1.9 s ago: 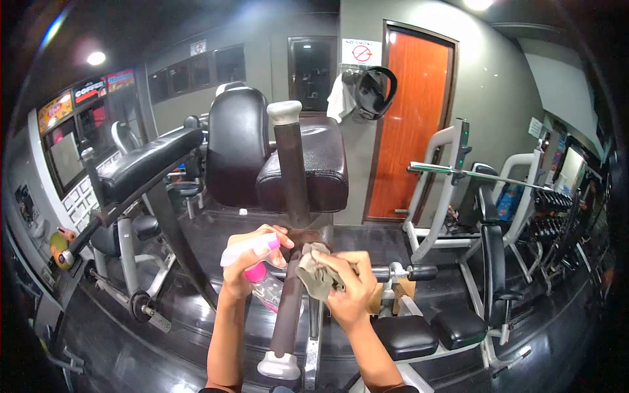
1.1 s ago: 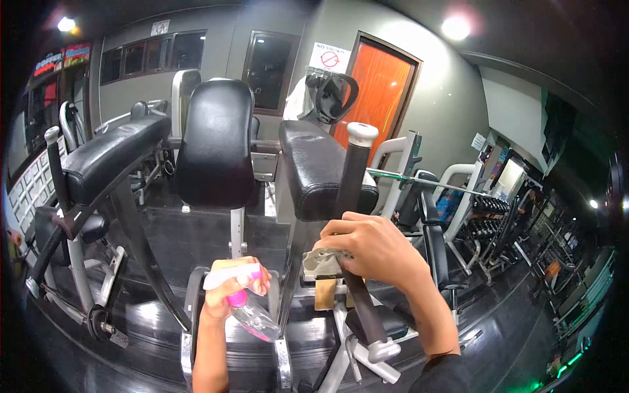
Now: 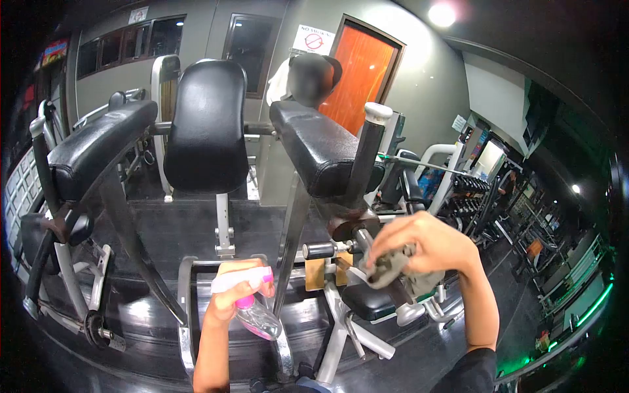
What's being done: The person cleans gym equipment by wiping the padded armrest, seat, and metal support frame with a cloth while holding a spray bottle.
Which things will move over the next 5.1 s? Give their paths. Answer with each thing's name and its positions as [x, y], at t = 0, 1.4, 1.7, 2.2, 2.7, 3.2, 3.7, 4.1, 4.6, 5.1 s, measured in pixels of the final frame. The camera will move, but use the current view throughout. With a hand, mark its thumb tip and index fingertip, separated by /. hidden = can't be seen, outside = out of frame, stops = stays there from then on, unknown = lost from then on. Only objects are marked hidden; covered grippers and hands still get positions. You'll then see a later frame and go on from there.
clear spray bottle with pink nozzle: [249, 303] [296, 302] [332, 315] [340, 336] [347, 357] [351, 355] [341, 340] [328, 342] [339, 343] [352, 345]
grey-green cloth: [395, 267] [416, 310] [382, 248] [352, 314] [388, 318] [408, 312] [387, 333] [413, 321] [407, 339] [392, 348]
left hand: [252, 287]/[266, 286] [306, 279]/[309, 280] [351, 300]/[339, 293] [373, 330]/[349, 322] [361, 338]/[348, 333] [361, 335]/[348, 330] [359, 320]/[348, 320] [352, 327]/[344, 327] [360, 328]/[357, 329] [376, 334]/[373, 329]
right hand: [404, 261]/[375, 256] [412, 298]/[387, 291] [372, 245]/[369, 231] [362, 264]/[348, 265] [389, 290]/[380, 283] [397, 308]/[399, 290] [383, 328]/[394, 321] [398, 311]/[422, 298] [402, 326]/[421, 319] [412, 318]/[408, 310]

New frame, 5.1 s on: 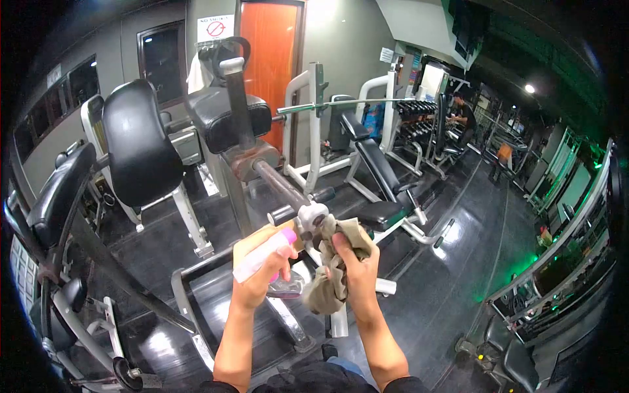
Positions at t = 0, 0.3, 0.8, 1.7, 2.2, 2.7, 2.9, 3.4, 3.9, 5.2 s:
clear spray bottle with pink nozzle: [272, 265] [281, 268] [285, 283] [361, 240] [330, 205] [292, 167] [290, 166] [277, 150] [252, 127] [239, 102]
grey-green cloth: [332, 265] [332, 248] [328, 266] [370, 229] [354, 213] [318, 185] [312, 181] [301, 168] [270, 145] [214, 100]
left hand: [285, 247]/[293, 247] [293, 251]/[299, 252] [305, 276]/[302, 277] [361, 220]/[360, 224] [332, 190]/[332, 194] [294, 158]/[295, 163] [291, 155]/[292, 161] [278, 139]/[279, 146] [255, 121]/[254, 124] [231, 98]/[230, 100]
right hand: [337, 228]/[334, 223] [332, 211]/[327, 211] [309, 252]/[300, 246] [366, 206]/[357, 206] [352, 197]/[345, 197] [327, 173]/[316, 175] [319, 170]/[308, 173] [300, 161]/[297, 161] [267, 136]/[263, 137] [210, 101]/[209, 93]

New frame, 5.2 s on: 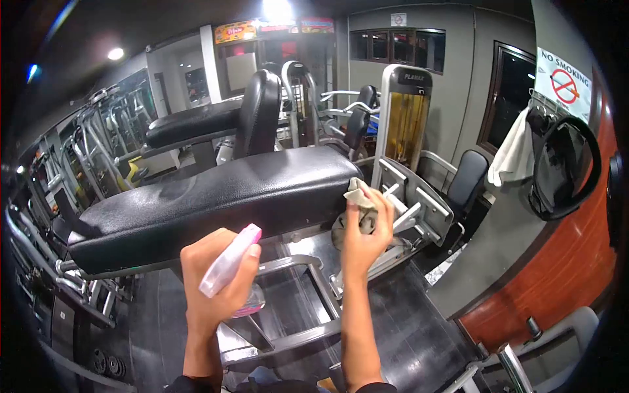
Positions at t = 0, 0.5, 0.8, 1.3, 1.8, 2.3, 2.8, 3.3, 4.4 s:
clear spray bottle with pink nozzle: [236, 273] [233, 263] [237, 265] [237, 267] [181, 277] [143, 281] [148, 280] [131, 287] [102, 296]
grey-green cloth: [356, 210] [358, 206] [312, 226] [313, 228] [319, 222] [313, 212] [299, 232] [247, 239] [169, 273]
left hand: [252, 247]/[250, 249] [252, 246]/[248, 242] [254, 251]/[251, 246] [256, 254]/[252, 250] [192, 259]/[194, 261] [145, 258]/[159, 266] [155, 265]/[160, 266] [131, 265]/[143, 271] [92, 272]/[110, 279]
right hand: [349, 204]/[361, 187] [347, 199]/[362, 185] [313, 229]/[315, 205] [309, 229]/[315, 209] [308, 219]/[319, 204] [303, 209]/[313, 197] [287, 227]/[294, 211] [245, 236]/[242, 214] [184, 265]/[155, 246]

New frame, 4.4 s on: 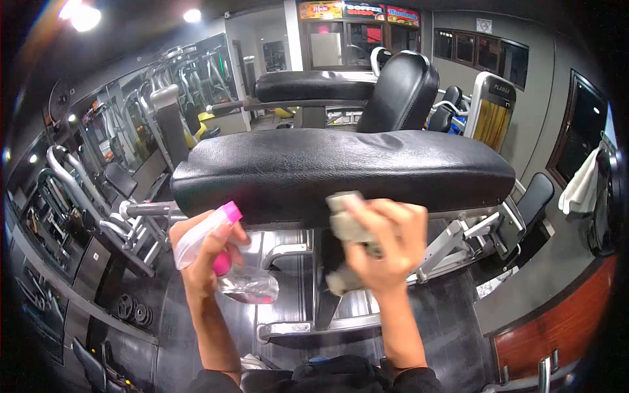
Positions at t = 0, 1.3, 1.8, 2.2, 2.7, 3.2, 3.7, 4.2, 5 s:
clear spray bottle with pink nozzle: [224, 257] [172, 285] [170, 290] [186, 288] [177, 300] [182, 305] [176, 308] [198, 300] [293, 266]
grey-green cloth: [349, 234] [258, 211] [249, 234] [229, 257] [233, 245] [208, 243] [254, 245] [312, 247] [339, 245]
left hand: [222, 222]/[239, 234] [161, 265]/[187, 264] [164, 270]/[184, 270] [177, 262]/[191, 258] [175, 283]/[189, 281] [181, 289]/[194, 290] [172, 289]/[187, 290] [196, 281]/[210, 281] [309, 262]/[310, 251]
right hand: [358, 227]/[352, 198] [264, 213]/[232, 180] [272, 236]/[232, 216] [232, 256]/[211, 233] [228, 244]/[222, 220] [204, 244]/[202, 219] [248, 244]/[245, 223] [302, 245]/[300, 224] [338, 246]/[338, 220]

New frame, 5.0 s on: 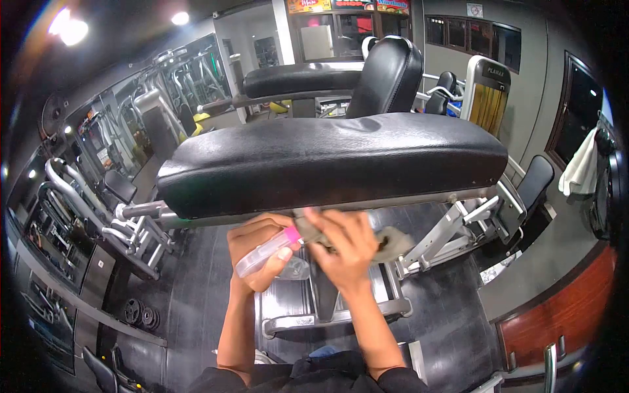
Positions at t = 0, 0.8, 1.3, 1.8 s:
clear spray bottle with pink nozzle: [275, 255] [289, 253] [345, 247] [356, 239]
grey-green cloth: [324, 233] [417, 224] [429, 225] [428, 225]
left hand: [290, 250]/[293, 239] [314, 243]/[307, 238] [370, 242]/[362, 233] [375, 231]/[364, 230]
right hand: [325, 234]/[320, 208] [408, 219]/[419, 197] [420, 219]/[430, 200] [419, 224]/[430, 207]

